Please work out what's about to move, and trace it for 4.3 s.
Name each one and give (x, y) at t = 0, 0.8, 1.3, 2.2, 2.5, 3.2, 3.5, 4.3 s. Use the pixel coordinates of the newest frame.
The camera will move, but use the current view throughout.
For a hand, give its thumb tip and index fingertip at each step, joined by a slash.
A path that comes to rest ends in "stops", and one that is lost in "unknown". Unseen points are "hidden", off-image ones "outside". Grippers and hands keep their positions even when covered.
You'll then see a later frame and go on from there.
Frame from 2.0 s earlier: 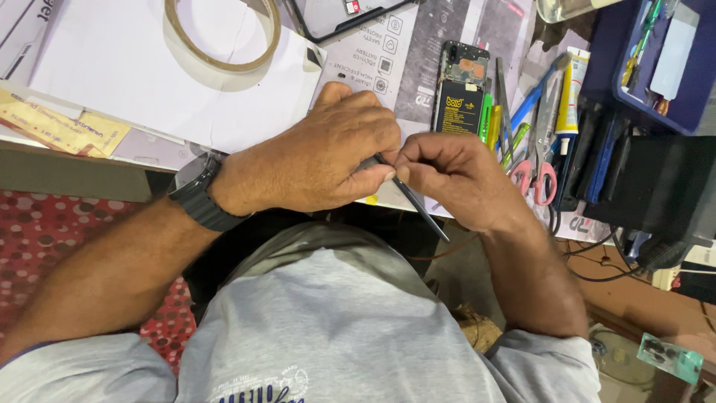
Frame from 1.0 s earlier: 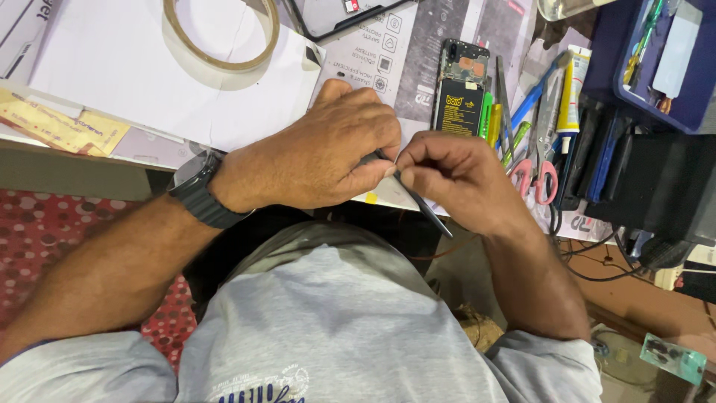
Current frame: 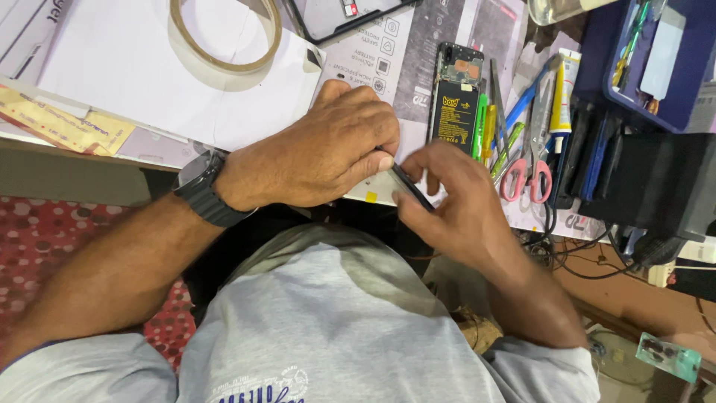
black phone back cover: (406, 184) (454, 185) (459, 196) (466, 197) (468, 168) (445, 203) (440, 203) (426, 199)
left hand: (389, 168)/(381, 158) (432, 184)/(428, 171) (410, 196)/(416, 193) (421, 205)/(437, 199) (405, 161)/(417, 89) (390, 160)/(397, 123) (402, 212)/(427, 160) (404, 188)/(401, 184)
right hand: (401, 194)/(414, 178) (465, 199)/(483, 195) (465, 222)/(477, 213) (461, 219)/(477, 223) (458, 216)/(474, 222) (422, 245)/(461, 231) (423, 260)/(453, 198) (450, 244)/(422, 192)

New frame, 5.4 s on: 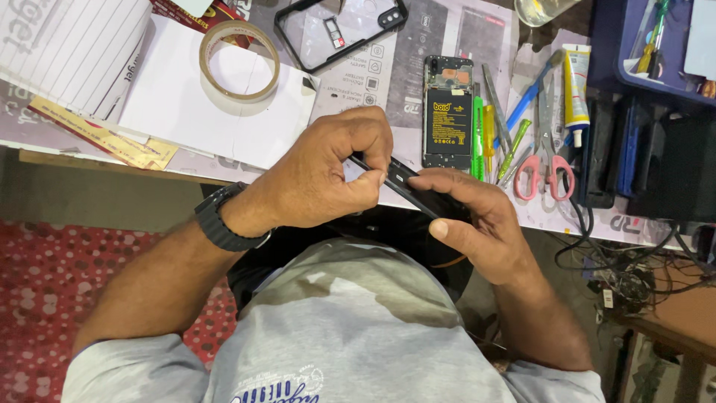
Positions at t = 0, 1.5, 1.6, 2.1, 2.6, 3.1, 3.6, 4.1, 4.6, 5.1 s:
black phone back cover: (404, 186) (401, 188) (402, 187) (401, 184) (402, 182) (407, 181) (423, 162) (422, 159) (389, 134) (382, 154)
left hand: (377, 178)/(365, 175) (370, 185)/(374, 180) (371, 184)/(376, 179) (375, 179)/(373, 179) (375, 179)/(370, 177) (378, 179)/(369, 177) (368, 168)/(367, 156) (380, 172)/(374, 160) (360, 142)/(353, 122) (367, 134)/(371, 114)
right hand: (439, 230)/(418, 186) (443, 225)/(417, 190) (444, 225)/(416, 190) (442, 224)/(416, 188) (434, 222)/(419, 187) (435, 224)/(419, 186) (405, 210)/(445, 167) (396, 199)/(440, 171) (408, 204)/(442, 163) (524, 168)/(528, 152)

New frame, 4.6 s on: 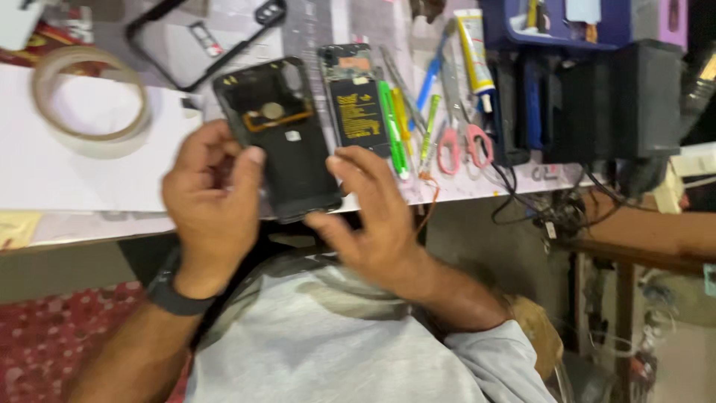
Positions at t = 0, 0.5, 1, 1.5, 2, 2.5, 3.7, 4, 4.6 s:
black phone back cover: (280, 140) (286, 157) (299, 160) (298, 181) (296, 183) (297, 182) (299, 194) stops
metal tweezers: (401, 92) (401, 92) (395, 105) (389, 120) (371, 150) (373, 134) (367, 133) (369, 134) (376, 126)
left hand: (253, 154)/(238, 133) (261, 140)/(261, 116) (279, 151)/(277, 123) (271, 162)/(285, 134) (273, 162)/(289, 138) (271, 162)/(289, 137) (279, 171)/(297, 145) (278, 170)/(298, 145) (273, 165)/(294, 146)
right hand: (321, 211)/(343, 162) (439, 138)/(439, 121) (417, 113)/(427, 72) (381, 144)/(383, 91) (330, 152)/(343, 128) (333, 150)/(360, 125) (340, 147)/(364, 123) (345, 148)/(365, 126) (366, 138)/(391, 117)

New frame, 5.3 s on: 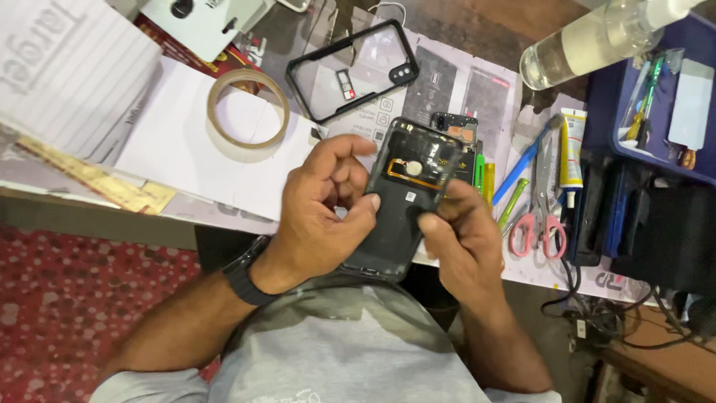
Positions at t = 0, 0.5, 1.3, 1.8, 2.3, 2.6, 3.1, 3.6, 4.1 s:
black phone back cover: (401, 201) (395, 254) (388, 255) (390, 259) (390, 251) (388, 247) (400, 258) (399, 283) (387, 297)
metal tweezers: (447, 197) (436, 216) (434, 211) (437, 216) (434, 217) (434, 215) (422, 210) (468, 264) (445, 257)
left hand: (375, 201)/(368, 141) (362, 246)/(384, 175) (376, 270)/(378, 186) (374, 276)/(381, 195) (371, 260)/(380, 202) (371, 251)/(374, 203) (385, 270)/(376, 229) (387, 273)/(376, 245) (394, 283)/(392, 259)
right hand: (435, 219)/(436, 185) (406, 222)/(385, 210) (396, 219)/(379, 208) (401, 220)/(381, 209) (397, 221)/(381, 209) (397, 217)/(380, 205) (395, 217)/(374, 211) (427, 269)/(420, 253) (401, 285)/(399, 276)

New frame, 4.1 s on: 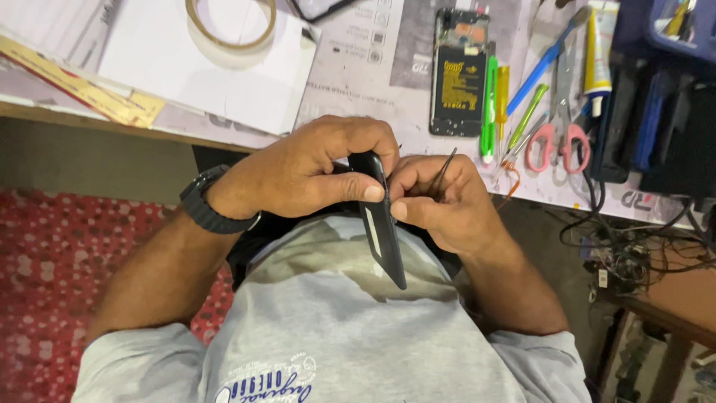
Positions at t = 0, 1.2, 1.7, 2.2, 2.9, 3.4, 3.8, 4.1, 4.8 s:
black phone back cover: (380, 219) (424, 148) (430, 134) (424, 128) (417, 126) (415, 127) (415, 126) (412, 130) (411, 130)
metal tweezers: (442, 177) (486, 118) (492, 102) (489, 96) (479, 95) (476, 94) stops
left hand: (382, 198)/(381, 177) (448, 120)/(450, 108) (456, 100)/(446, 88) (443, 96)/(448, 83) (436, 93)/(437, 78) (431, 97)/(430, 81) (435, 97)/(434, 80) (431, 101)/(420, 80) (432, 105)/(418, 86)
right hand: (397, 210)/(394, 201) (444, 145)/(442, 141) (451, 135)/(451, 130) (445, 128)/(449, 124) (440, 127)/(443, 123) (437, 125)/(440, 123) (439, 124)/(442, 120) stops

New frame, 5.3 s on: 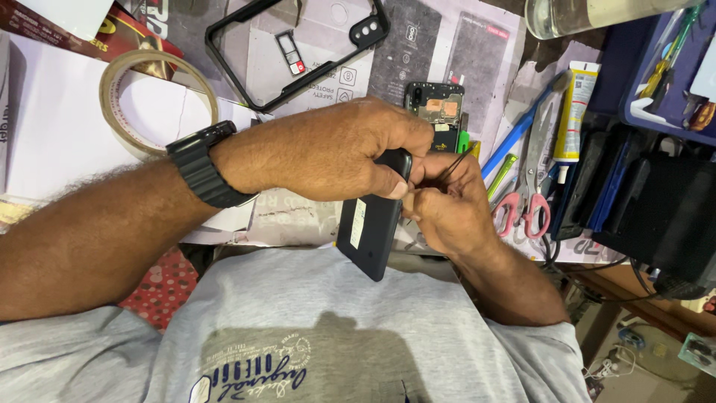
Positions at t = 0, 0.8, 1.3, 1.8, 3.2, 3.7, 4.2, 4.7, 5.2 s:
metal tweezers: (450, 170) (448, 181) (449, 188) (447, 190) (450, 209) (443, 210) (440, 208) (463, 196) (480, 185)
left hand: (397, 192)/(388, 172) (396, 199)/(395, 181) (402, 199)/(391, 176) (403, 199)/(388, 181) (392, 198)/(398, 178) (392, 196)/(391, 174) (391, 197)/(387, 175) (389, 199)/(398, 175) (408, 179)/(403, 173)
right hand: (415, 200)/(405, 196) (404, 202)/(404, 202) (405, 199)/(410, 205) (412, 202)/(415, 205) (405, 210)/(407, 201) (403, 209)/(410, 213) (404, 207)/(409, 210) (426, 196)/(427, 195) (437, 176)/(440, 178)

